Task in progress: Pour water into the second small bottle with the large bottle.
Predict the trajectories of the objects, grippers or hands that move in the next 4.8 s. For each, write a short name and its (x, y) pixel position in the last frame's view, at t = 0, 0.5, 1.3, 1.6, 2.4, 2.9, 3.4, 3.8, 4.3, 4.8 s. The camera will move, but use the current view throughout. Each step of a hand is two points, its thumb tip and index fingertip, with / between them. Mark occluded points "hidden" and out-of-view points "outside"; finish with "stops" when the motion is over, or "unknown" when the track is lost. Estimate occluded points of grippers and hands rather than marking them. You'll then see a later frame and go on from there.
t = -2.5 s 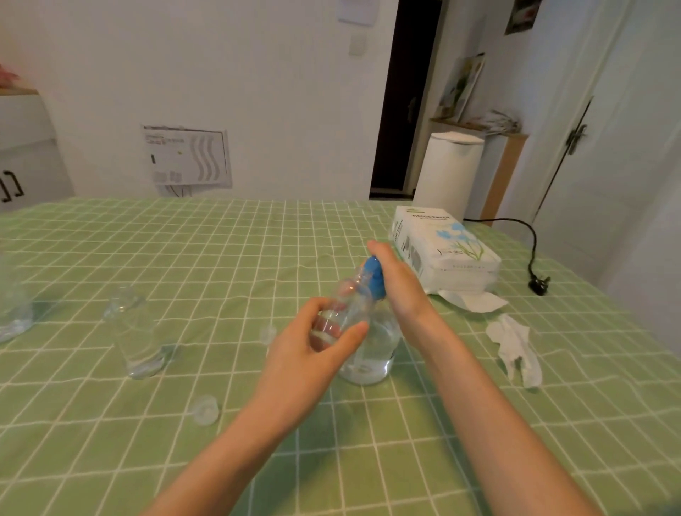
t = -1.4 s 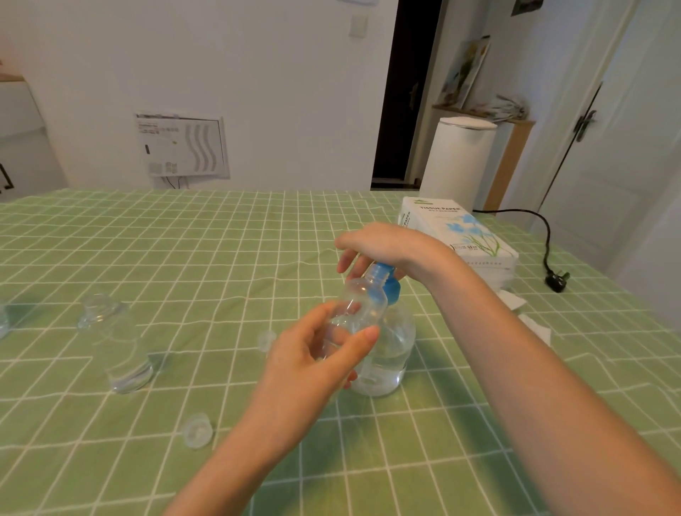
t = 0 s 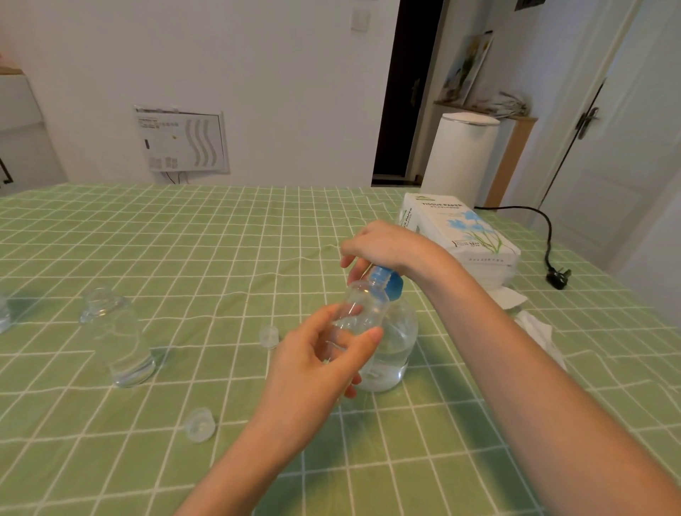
right hand: (342, 254)/(341, 270) (341, 247)/(340, 262) (341, 252)/(341, 259) (339, 253)/(342, 257) (339, 253)/(346, 255) (337, 252)/(345, 256) (339, 248)/(350, 248) (336, 253)/(347, 250) (337, 241)/(346, 246) (337, 257)/(346, 255)

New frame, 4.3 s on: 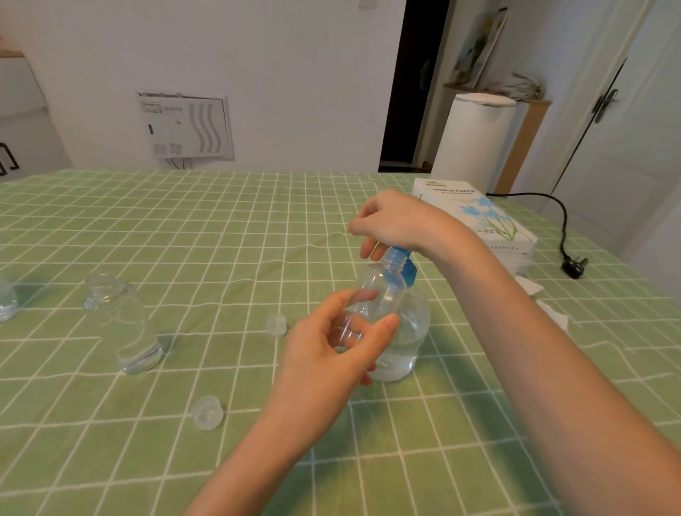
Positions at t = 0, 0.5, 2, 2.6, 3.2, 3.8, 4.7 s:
right hand: (347, 226)/(356, 232) (347, 243)/(356, 242) (350, 233)/(355, 237) (348, 223)/(352, 229) (345, 238)/(353, 242) stops

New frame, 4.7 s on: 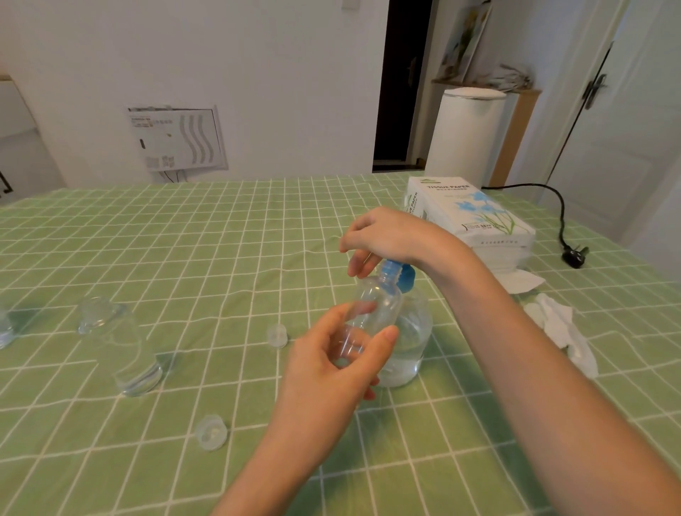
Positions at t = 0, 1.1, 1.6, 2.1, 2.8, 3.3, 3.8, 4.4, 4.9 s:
right hand: (341, 247)/(350, 249) (339, 232)/(345, 240) (340, 247)/(352, 247) (346, 218)/(352, 228) (346, 224)/(345, 253) (349, 246)/(342, 266) (344, 240)/(339, 253) (338, 241)/(347, 242) (341, 257)/(339, 260)

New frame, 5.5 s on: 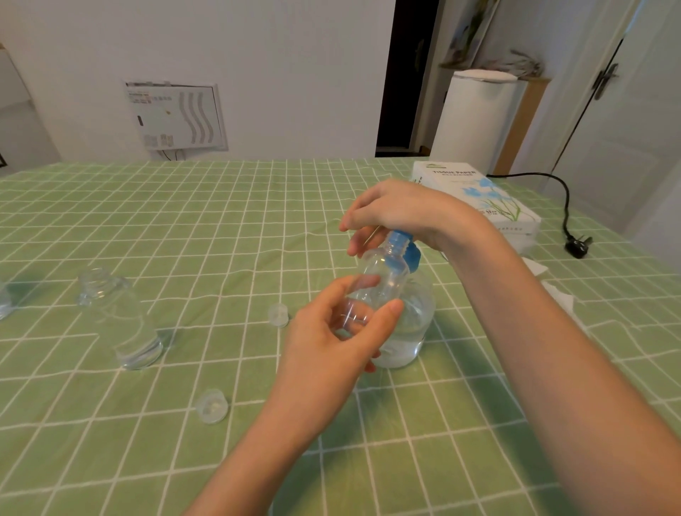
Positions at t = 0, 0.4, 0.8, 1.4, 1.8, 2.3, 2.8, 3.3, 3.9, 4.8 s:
right hand: (343, 227)/(341, 233) (351, 232)/(341, 240) (347, 214)/(350, 221) (348, 221)/(345, 232) (347, 220)/(343, 229) (346, 222)/(350, 230) (349, 226)/(339, 237) (340, 220)/(338, 223) (342, 224)/(338, 233) (346, 224)/(343, 234)

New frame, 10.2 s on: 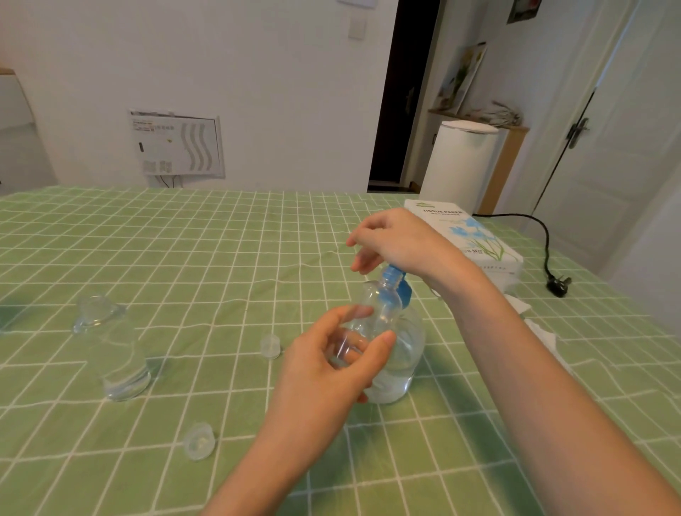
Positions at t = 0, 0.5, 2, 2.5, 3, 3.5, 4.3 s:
right hand: (354, 237)/(342, 248) (343, 225)/(342, 255) (345, 260)/(338, 270) (341, 255)/(337, 262) (342, 256)/(341, 263) (340, 265)/(344, 268) (343, 264)/(336, 268)

